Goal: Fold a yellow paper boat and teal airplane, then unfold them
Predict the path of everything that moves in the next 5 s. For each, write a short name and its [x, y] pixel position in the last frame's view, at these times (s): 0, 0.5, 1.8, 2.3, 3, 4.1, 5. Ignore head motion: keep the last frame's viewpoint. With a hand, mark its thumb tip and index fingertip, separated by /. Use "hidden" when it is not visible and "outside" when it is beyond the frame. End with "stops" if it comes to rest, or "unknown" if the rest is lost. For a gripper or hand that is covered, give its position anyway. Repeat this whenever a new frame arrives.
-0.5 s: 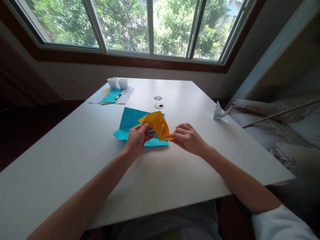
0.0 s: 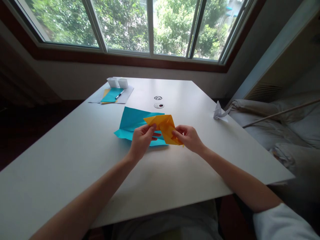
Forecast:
yellow origami paper: [164, 127] [164, 129] [165, 132] [166, 140] [166, 132] [165, 121] [165, 123]
left hand: [158, 124]/[160, 125] [159, 126]/[159, 125] [155, 124]/[154, 125] [162, 131]/[164, 126] [159, 129]/[157, 128] [146, 122]/[145, 121] [147, 118]/[152, 114]
right hand: [172, 132]/[172, 135] [171, 133]/[172, 130] [172, 134]/[172, 135] [169, 136]/[169, 136] [180, 131]/[172, 124] [183, 125]/[181, 117] [174, 134]/[174, 132]

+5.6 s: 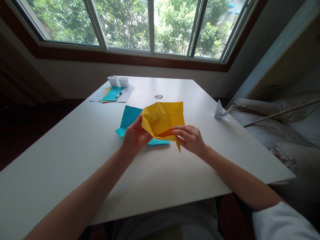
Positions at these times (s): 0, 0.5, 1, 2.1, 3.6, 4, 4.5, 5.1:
yellow origami paper: [163, 120] [165, 122] [164, 122] [153, 122] [142, 130] [136, 123] [98, 122] [90, 122]
creased teal paper sheet: [131, 118] [131, 118] [131, 118] [131, 118] [131, 118] [140, 153] [130, 113] [106, 135]
white origami crane: [220, 111] [220, 111] [220, 111] [220, 111] [220, 111] [220, 111] [222, 111] [187, 110]
left hand: [144, 114]/[152, 111] [147, 116]/[153, 114] [146, 118]/[149, 116] [125, 116]/[120, 113] [118, 142]/[121, 138] [151, 140]/[153, 129] [127, 128]/[120, 120] [153, 122]/[154, 119]
right hand: [174, 136]/[171, 134] [173, 136]/[170, 136] [175, 133]/[173, 132] [191, 120]/[189, 119] [162, 123]/[155, 122] [158, 125]/[155, 121] [226, 117]/[223, 110] [192, 116]/[192, 116]

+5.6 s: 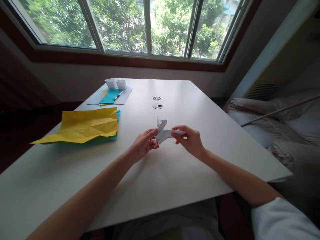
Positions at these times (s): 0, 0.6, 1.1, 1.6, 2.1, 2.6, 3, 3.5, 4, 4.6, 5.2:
white origami crane: [163, 133] [160, 131] [162, 133] [166, 138] [167, 137] [168, 137] [164, 135] [164, 135] [163, 130] [167, 133] [170, 132]
left hand: [159, 129]/[160, 132] [158, 135]/[158, 129] [161, 135]/[159, 131] [164, 136]/[160, 132] [165, 138]/[160, 134] [164, 138]/[157, 140] [156, 131]/[153, 130] [156, 131]/[153, 131] [152, 135]/[150, 131] [157, 137]/[159, 138] [165, 139]/[164, 139]
right hand: [173, 136]/[172, 130] [172, 136]/[173, 127] [169, 147]/[164, 146] [172, 139]/[171, 138] [176, 138]/[172, 137] [176, 137]/[172, 138] [176, 133]/[176, 131] [177, 134]/[175, 126] [181, 124]/[179, 125] [183, 124]/[183, 124] [186, 122]/[187, 124]

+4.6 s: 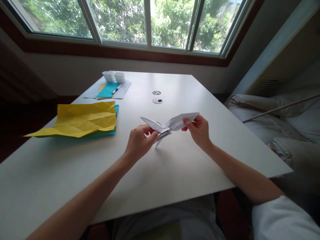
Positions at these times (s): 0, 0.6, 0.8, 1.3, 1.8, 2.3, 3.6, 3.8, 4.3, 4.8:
white origami crane: [167, 127] [170, 127] [170, 128] [171, 129] [171, 126] [172, 132] [163, 134] [163, 137] [160, 132] [160, 135]
left hand: [156, 132]/[158, 133] [165, 134]/[164, 134] [163, 135]/[165, 134] [162, 135]/[163, 135] [155, 131]/[158, 128] [158, 133]/[160, 133] [164, 136]/[162, 136] [162, 135]/[160, 133] [161, 139]/[160, 124] [158, 134]/[162, 128]
right hand: [184, 119]/[184, 119] [187, 117]/[188, 118] [187, 117]/[188, 119] [168, 137]/[168, 134] [171, 137]/[168, 132] [169, 137]/[169, 132] [174, 133]/[169, 125] [177, 129]/[171, 127] [175, 127]/[176, 116] [175, 131]/[173, 128]

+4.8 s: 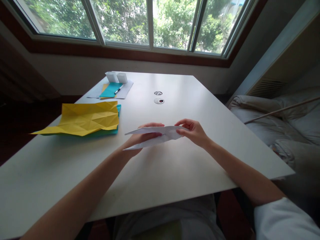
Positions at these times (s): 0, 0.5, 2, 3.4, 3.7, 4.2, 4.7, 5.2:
white origami crane: [162, 134] [160, 139] [173, 115] [163, 117] [161, 117] [165, 117] [168, 117] [171, 117]
left hand: [161, 133]/[164, 128] [161, 136]/[164, 126] [155, 118]/[156, 118] [159, 129]/[156, 114] [161, 129]/[152, 110] [155, 125]/[156, 116] [158, 125]/[155, 112] [165, 132]/[165, 119]
right hand: [177, 131]/[175, 127] [175, 134]/[174, 131] [183, 121]/[179, 117] [172, 135]/[169, 126] [172, 137]/[168, 129] [175, 128]/[173, 122] [178, 126]/[178, 116] [176, 121]/[178, 121]

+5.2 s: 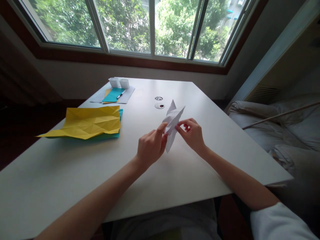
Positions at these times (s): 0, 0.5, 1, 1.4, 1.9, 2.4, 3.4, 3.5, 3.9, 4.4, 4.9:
white origami crane: [172, 123] [173, 126] [173, 137] [172, 134] [171, 127] [169, 126] [170, 127] [170, 128] [170, 129] [161, 128] [173, 128]
left hand: [166, 136]/[167, 124] [163, 129]/[164, 128] [171, 140]/[168, 133] [166, 130]/[168, 134] [162, 130]/[161, 129] [162, 129]/[159, 129] [164, 132]/[166, 129] [168, 136]/[167, 132] [167, 137]/[164, 136] [154, 122]/[151, 125] [159, 126]/[162, 123]
right hand: [177, 126]/[178, 126] [179, 125]/[178, 127] [172, 135]/[174, 133] [174, 134]/[174, 132] [179, 128]/[177, 128] [178, 134]/[177, 126] [178, 127]/[178, 129] [178, 129]/[177, 130] [178, 129]/[179, 132] [174, 154]/[167, 130] [178, 131]/[175, 126]

